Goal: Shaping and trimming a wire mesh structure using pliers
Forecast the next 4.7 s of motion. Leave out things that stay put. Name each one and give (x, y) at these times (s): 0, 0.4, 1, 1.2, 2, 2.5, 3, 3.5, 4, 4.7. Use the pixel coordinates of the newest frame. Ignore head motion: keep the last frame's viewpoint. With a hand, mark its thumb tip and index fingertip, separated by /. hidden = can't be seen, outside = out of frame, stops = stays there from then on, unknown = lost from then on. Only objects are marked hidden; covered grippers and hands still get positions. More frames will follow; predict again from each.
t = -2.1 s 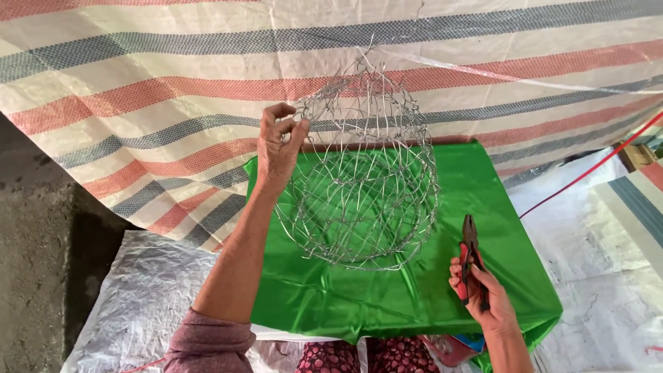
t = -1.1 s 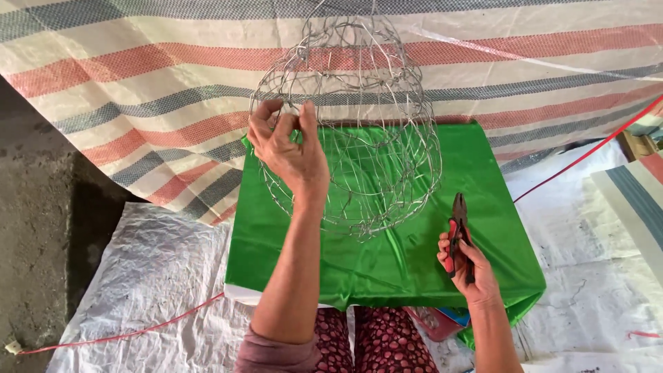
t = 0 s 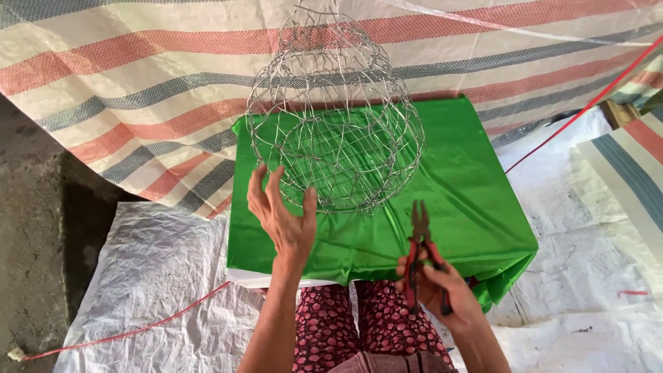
red and black pliers: (423, 249) (397, 269) (374, 264) (369, 262) (366, 258) (354, 258) (360, 254) (364, 254) (352, 252) (355, 255)
left hand: (312, 187)/(283, 168) (308, 223)/(288, 208) (317, 217)/(289, 193) (321, 217)/(299, 194) (324, 220)/(312, 207) (324, 220)/(311, 214) stops
right hand: (427, 269)/(414, 241) (400, 291)/(395, 280) (380, 285)/(369, 264) (375, 283)/(368, 270) (365, 275)/(353, 258) (343, 273)/(336, 262) (364, 267)/(340, 255) (361, 270)/(347, 262) (344, 264)/(332, 255) (351, 265)/(336, 254)

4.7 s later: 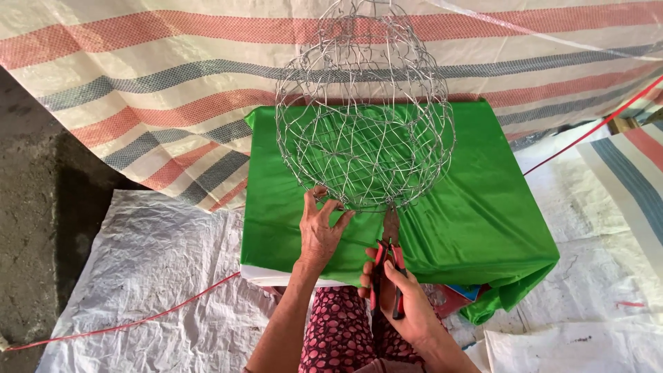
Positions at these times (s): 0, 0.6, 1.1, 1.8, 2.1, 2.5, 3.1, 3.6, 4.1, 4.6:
red and black pliers: (390, 253) (399, 264) (414, 265) (404, 255) (400, 258) (373, 261) (364, 243) (370, 239) (368, 248) (378, 227)
left hand: (352, 214)/(339, 210) (354, 215)/(341, 211) (354, 214)/(341, 210) (356, 213)/(339, 211) (355, 213)/(339, 210) (346, 209)/(342, 203) (338, 207)/(337, 208) (338, 207)/(338, 208) stops
right hand: (386, 262)/(368, 251) (398, 286)/(393, 274) (414, 284)/(405, 273) (408, 273)/(402, 266) (402, 276)/(396, 269) (381, 283)/(372, 275) (370, 259)/(354, 250) (378, 247)/(367, 248) (378, 262)/(360, 261) (393, 234)/(382, 240)

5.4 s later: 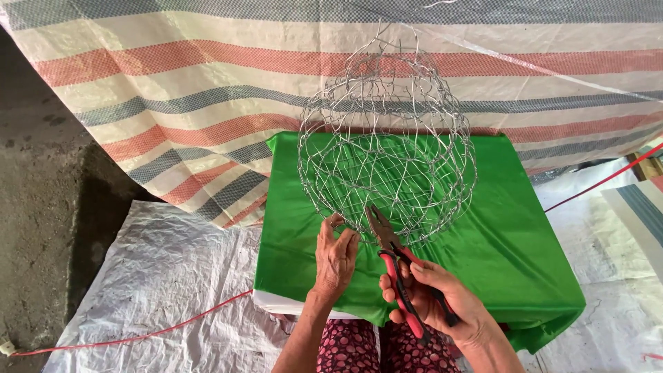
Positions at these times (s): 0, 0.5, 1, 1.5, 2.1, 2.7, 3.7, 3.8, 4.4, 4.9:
silver wire mesh basket: (386, 145) (389, 145) (388, 144) (387, 147) (393, 150) (393, 150) (392, 135) (392, 133) (385, 154) (390, 161)
red and black pliers: (395, 258) (393, 256) (390, 257) (397, 303) (460, 305) (456, 309) (477, 251) (477, 251) (474, 252) (470, 248)
left hand: (358, 236)/(356, 238) (359, 236)/(356, 238) (357, 238)/(357, 239) (357, 238)/(356, 230) (346, 193)/(339, 176) (354, 147)/(346, 158) (344, 109)/(334, 136) (346, 112)/(339, 140) (361, 157)/(358, 181) (383, 159)/(364, 159)
right hand: (414, 268)/(393, 265) (411, 266)/(387, 259) (400, 266)/(387, 267) (411, 321)/(391, 324) (472, 322)/(448, 314) (465, 324)/(446, 311) (485, 255)/(475, 251) (485, 254)/(476, 250) (483, 253)/(475, 251) (477, 252)/(468, 250)

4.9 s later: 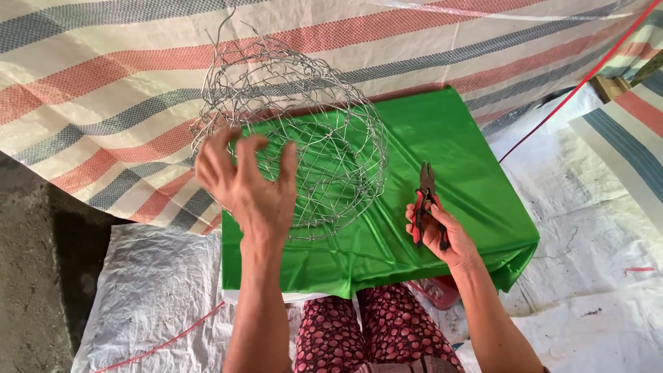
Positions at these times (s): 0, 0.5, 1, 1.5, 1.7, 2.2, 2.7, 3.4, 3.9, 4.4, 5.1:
red and black pliers: (427, 202) (395, 251) (391, 243) (391, 237) (398, 235) (403, 234) (396, 238) (390, 276) (356, 285) (352, 281) (360, 266)
left hand: (288, 137)/(267, 142) (300, 137)/(258, 98) (292, 143)/(263, 106) (288, 145)/(266, 107) (287, 148)/(267, 109) (283, 151)/(266, 109) (299, 138)/(264, 97) (267, 201)/(227, 184) (271, 207)/(235, 183) (278, 205)/(243, 184) (273, 208)/(241, 185)
right hand: (434, 205)/(425, 204) (404, 259)/(385, 242) (400, 249)/(381, 234) (393, 242)/(380, 232) (402, 243)/(390, 237) (409, 244)/(399, 240) (402, 246)/(386, 234) (403, 292)/(395, 292) (369, 303)/(361, 296) (362, 293)/(345, 284) (367, 278)/(359, 277)

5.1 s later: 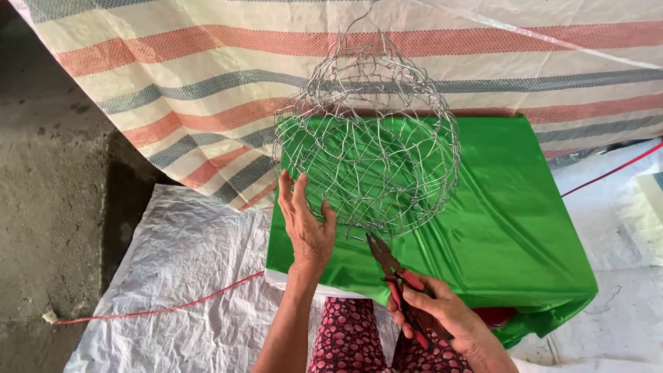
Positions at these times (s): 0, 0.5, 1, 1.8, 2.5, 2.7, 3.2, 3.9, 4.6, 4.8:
red and black pliers: (398, 281) (398, 289) (384, 264) (384, 254) (403, 253) (398, 237) (398, 231) (389, 224) (388, 242) (408, 243)
right hand: (404, 294)/(393, 292) (412, 306)/(393, 303) (401, 279)/(379, 273) (394, 265)/(382, 266) (418, 268)/(395, 261) (419, 246)/(392, 239) (424, 234)/(396, 236) (401, 233)/(384, 234) (402, 256)/(393, 258) (423, 259)/(416, 265)

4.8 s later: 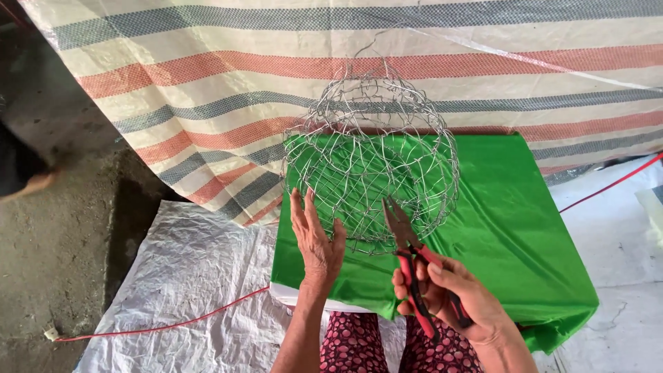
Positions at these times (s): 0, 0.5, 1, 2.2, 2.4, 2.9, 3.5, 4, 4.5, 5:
red and black pliers: (412, 255) (412, 238) (400, 236) (427, 251) (420, 244) (414, 232) (416, 227) (425, 218) (428, 212) (424, 215)
left hand: (336, 221)/(311, 190) (337, 222)/(311, 191) (335, 223)/(311, 191) (390, 197)/(362, 170) (385, 198)/(361, 171) (380, 203)/(359, 170) (383, 201)/(358, 171) stops
right hand: (427, 270)/(420, 276) (422, 249)/(405, 247) (400, 254)/(388, 246) (435, 271)/(417, 260) (433, 258)/(410, 255) (426, 246)/(404, 243) (429, 240)/(406, 239) (437, 232)/(415, 232) (435, 230)/(422, 231) (430, 236)/(421, 234)

